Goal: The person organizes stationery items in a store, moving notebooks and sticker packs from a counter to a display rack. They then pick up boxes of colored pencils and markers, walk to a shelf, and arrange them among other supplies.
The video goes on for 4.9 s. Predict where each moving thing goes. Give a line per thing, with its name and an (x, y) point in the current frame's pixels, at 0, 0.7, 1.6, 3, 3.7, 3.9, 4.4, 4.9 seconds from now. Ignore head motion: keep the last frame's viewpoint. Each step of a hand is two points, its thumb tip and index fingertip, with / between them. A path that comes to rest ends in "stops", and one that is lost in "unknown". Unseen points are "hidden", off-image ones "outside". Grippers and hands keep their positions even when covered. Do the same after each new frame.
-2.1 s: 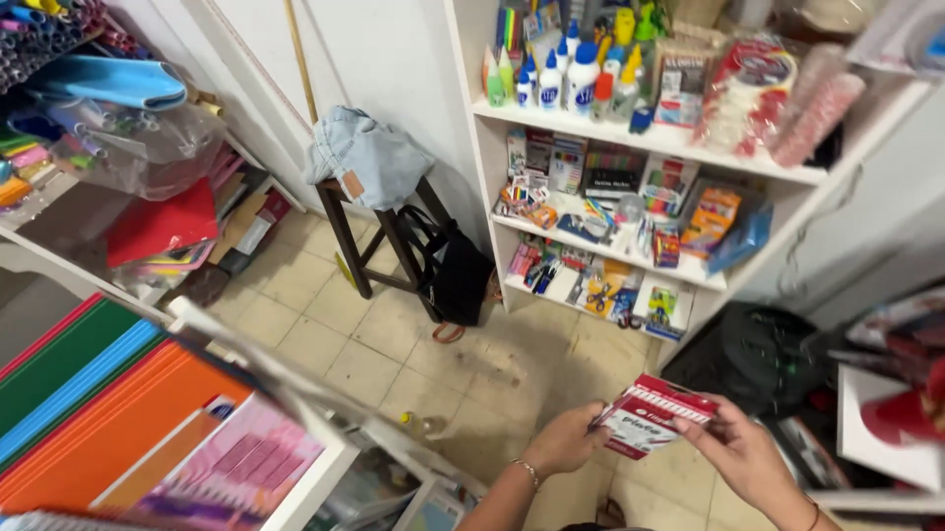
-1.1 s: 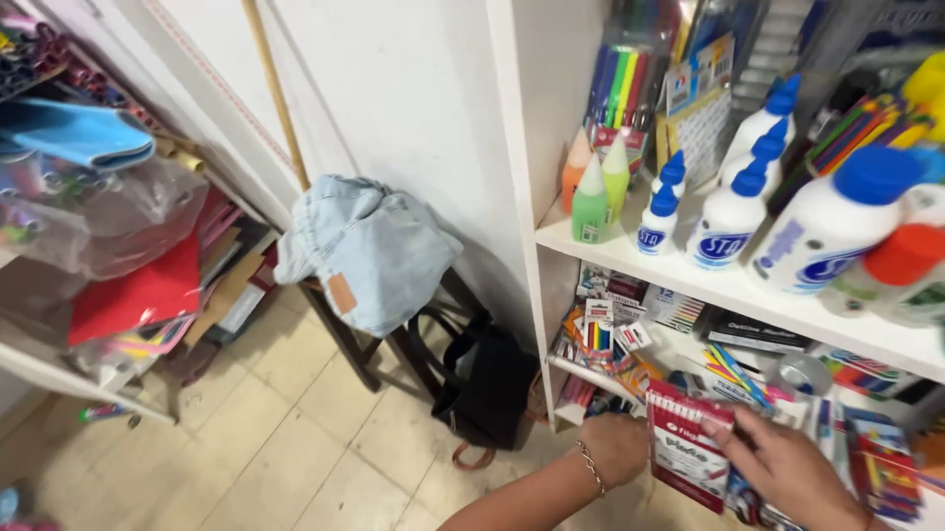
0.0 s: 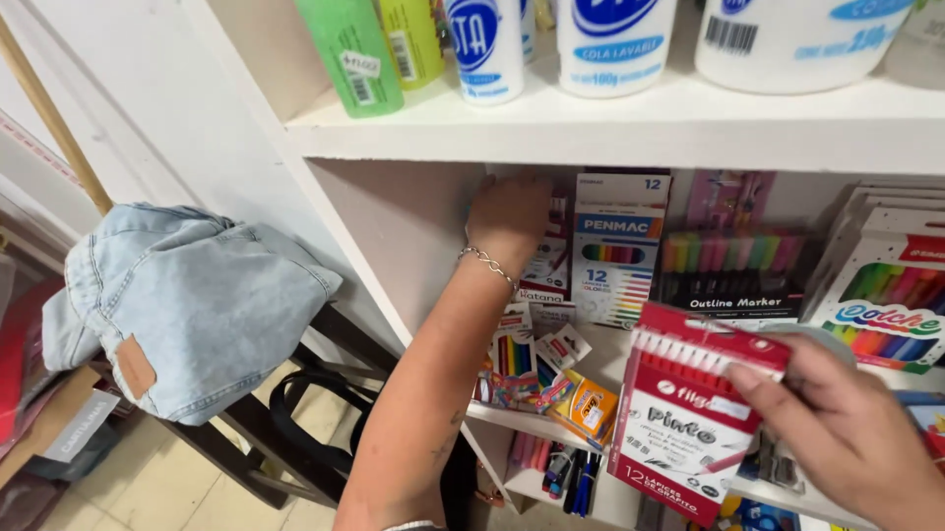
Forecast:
red Filgo Pinto pencil box: (691, 413) (568, 163) (520, 170) (527, 177) (519, 174) (522, 202) (524, 214) (524, 214)
left hand: (532, 200)/(539, 198) (530, 201)/(539, 197) (520, 195)/(530, 188) (521, 184)/(533, 181) (520, 186)/(528, 172) (500, 172)/(507, 161) (485, 214)/(476, 188) (495, 231)/(496, 201)
right hand: (746, 392)/(736, 373) (621, 145)/(627, 151) (535, 164)/(526, 147) (549, 156)/(547, 159) (526, 143)/(511, 138) (532, 161)/(507, 155) (629, 317)/(598, 300) (612, 399)/(598, 370)

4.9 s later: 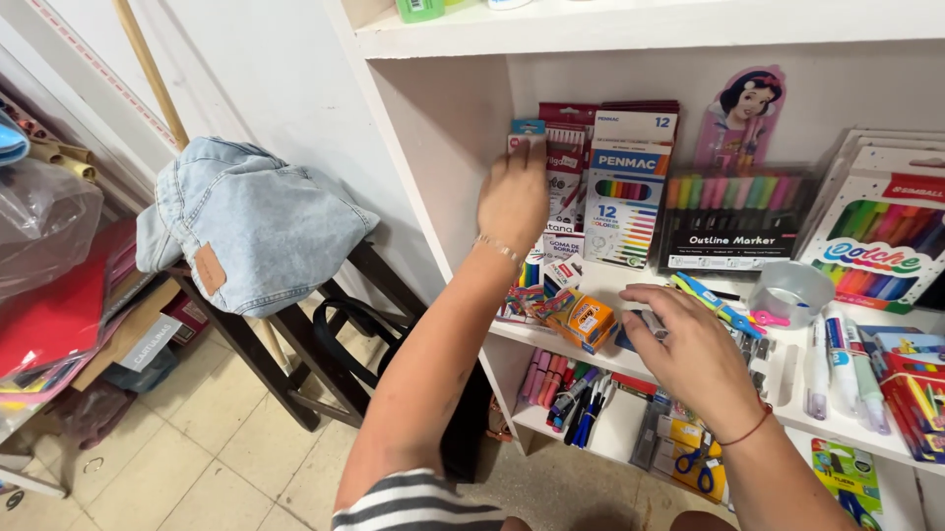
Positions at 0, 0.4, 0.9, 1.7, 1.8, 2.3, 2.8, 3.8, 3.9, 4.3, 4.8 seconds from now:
bunch of small colored pencil boxes: (542, 277) (536, 279) (525, 282) (516, 305) (515, 304) (603, 296) (682, 290) (717, 281) (687, 289) (631, 289) (612, 287)
orange pencil pack: (582, 317) (582, 317) (582, 317) (582, 317) (582, 317) (582, 317) (582, 317) (582, 317) (582, 317) (553, 293) (548, 302)
left hand: (536, 171)/(539, 142) (506, 295)/(500, 269) (515, 293)/(487, 279) (534, 331)/(523, 302) (530, 326)/(522, 305) (620, 336)/(582, 300) (600, 343)/(597, 336) (688, 409)/(664, 362) (677, 404)/(654, 362) (602, 349)/(589, 317) (555, 358)/(574, 335)
right hand: (631, 319)/(621, 294) (555, 316)/(577, 292) (536, 334)/(547, 307) (554, 351)/(560, 309) (545, 365)/(558, 310) (624, 330)/(634, 278) (692, 308)/(721, 254) (719, 302)/(754, 247) (683, 301)/(713, 252) (628, 302)/(627, 274) (614, 311)/(608, 285)

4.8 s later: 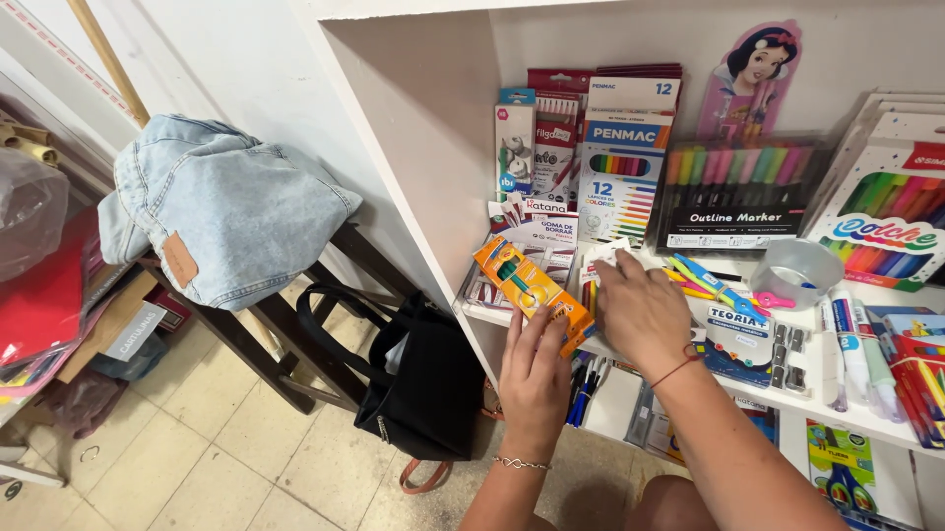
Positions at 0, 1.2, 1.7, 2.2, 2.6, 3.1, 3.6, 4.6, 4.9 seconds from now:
bunch of small colored pencil boxes: (602, 265) (594, 298) stops
orange pencil pack: (533, 291) (556, 201) (588, 162) (559, 160) (550, 140) (541, 147) (523, 162) stops
left hand: (543, 343)/(563, 320) (565, 264)/(545, 222) (530, 207)/(491, 171) (559, 226)/(526, 182) (554, 218)/(537, 189) (551, 214)/(534, 187) (510, 405)/(506, 389) outside unknown
right hand: (604, 291)/(598, 263) (589, 269)/(586, 215) (649, 175)/(656, 133) (573, 135)/(579, 128) (544, 95)/(530, 62) (530, 87)/(517, 92) (524, 397)/(514, 390) outside unknown

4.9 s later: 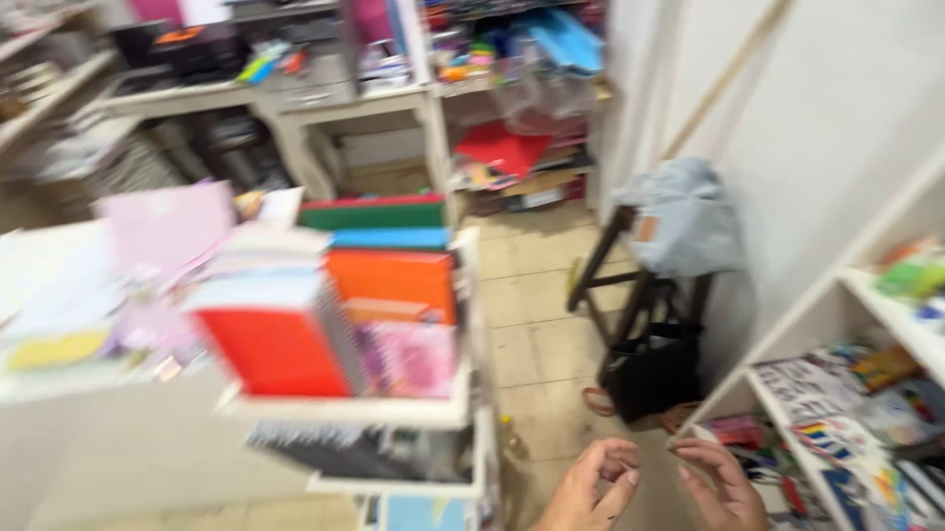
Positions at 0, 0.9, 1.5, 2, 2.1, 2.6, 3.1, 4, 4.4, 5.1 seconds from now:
white Innovation colored pencil boxes: hidden outside outside outside outside outside outside outside outside (720, 435)
left hand: (634, 475)/(634, 450) outside outside outside outside outside outside/(23, 517) outside outside (702, 422)/(709, 432)
right hand: (683, 470)/(679, 456) outside outside outside/(23, 347) outside/(19, 338) outside outside outside outside (765, 472)/(752, 470)

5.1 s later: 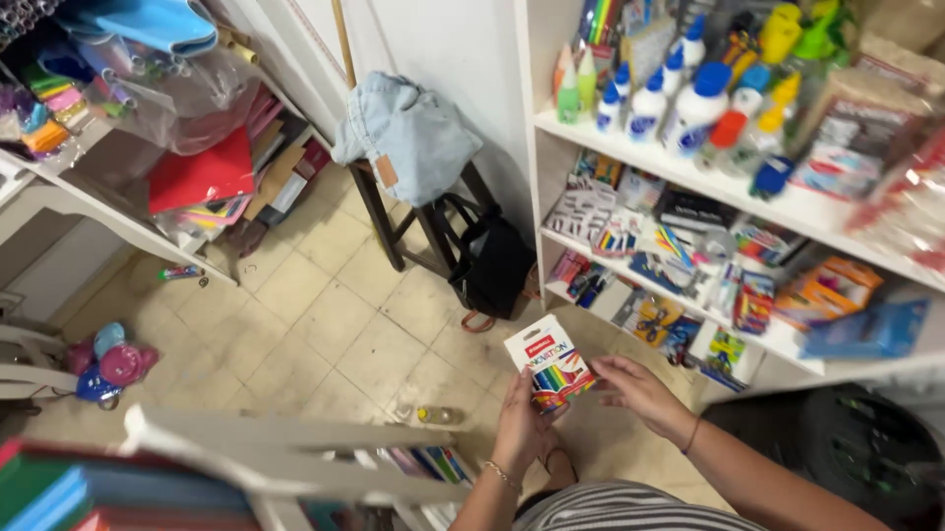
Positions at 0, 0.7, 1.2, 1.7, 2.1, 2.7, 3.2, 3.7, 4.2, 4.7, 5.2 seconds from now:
bunch of small colored pencil boxes: (620, 233) (616, 233) (619, 222) (601, 232) (568, 272) (575, 267) (631, 239) (619, 229) (602, 223) (594, 224) (605, 226)
white Innovation colored pencil boxes: (549, 361) (554, 261) (546, 269) (552, 266) (552, 260) (557, 256) (618, 252) (609, 234) (624, 235) (619, 233) (613, 231)
left hand: (528, 370)/(541, 366) (537, 275)/(544, 278) (531, 282)/(538, 285) (538, 277)/(545, 281) (554, 270)/(563, 279) (565, 268)/(569, 274) (601, 290)/(602, 295) (589, 308)/(596, 315) (589, 311)/(595, 320) (586, 318)/(591, 325) (583, 325)/(587, 332)
right hand: (597, 366)/(589, 366) (613, 242)/(634, 243) (602, 226)/(641, 228) (598, 242)/(614, 234) (559, 280)/(574, 267) (578, 272)/(581, 271) (622, 240)/(639, 246) (620, 224)/(633, 236) (631, 237)/(638, 243) (589, 244)/(585, 219) (616, 236)/(607, 225)

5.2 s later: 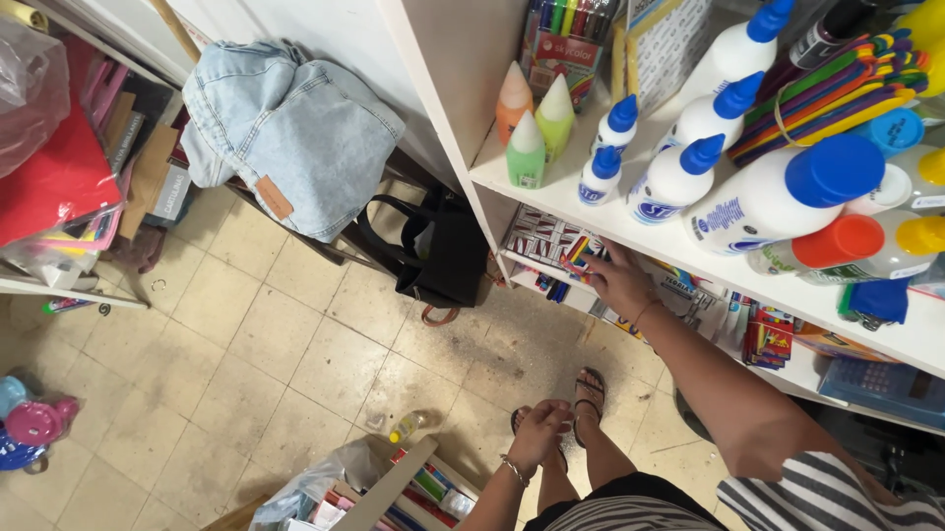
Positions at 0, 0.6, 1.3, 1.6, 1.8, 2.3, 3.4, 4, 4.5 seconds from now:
bunch of small colored pencil boxes: (579, 254) (575, 253) (575, 253) (569, 253) (572, 254) (596, 258) (609, 254) stops
left hand: (565, 405)/(570, 407) (576, 409)/(578, 407) (576, 407)/(580, 407) (572, 411)/(580, 409) (569, 414)/(577, 412) (578, 373)/(585, 375) (602, 269)/(600, 238) (609, 275)/(593, 241) (601, 273)/(591, 240)
right hand: (595, 273)/(581, 259) (612, 296)/(630, 257) (615, 306)/(630, 273) (563, 279)/(570, 239) (564, 275)/(562, 250) (594, 278)/(590, 260) (606, 280)/(618, 246) (594, 285)/(610, 257) (600, 283)/(609, 250)

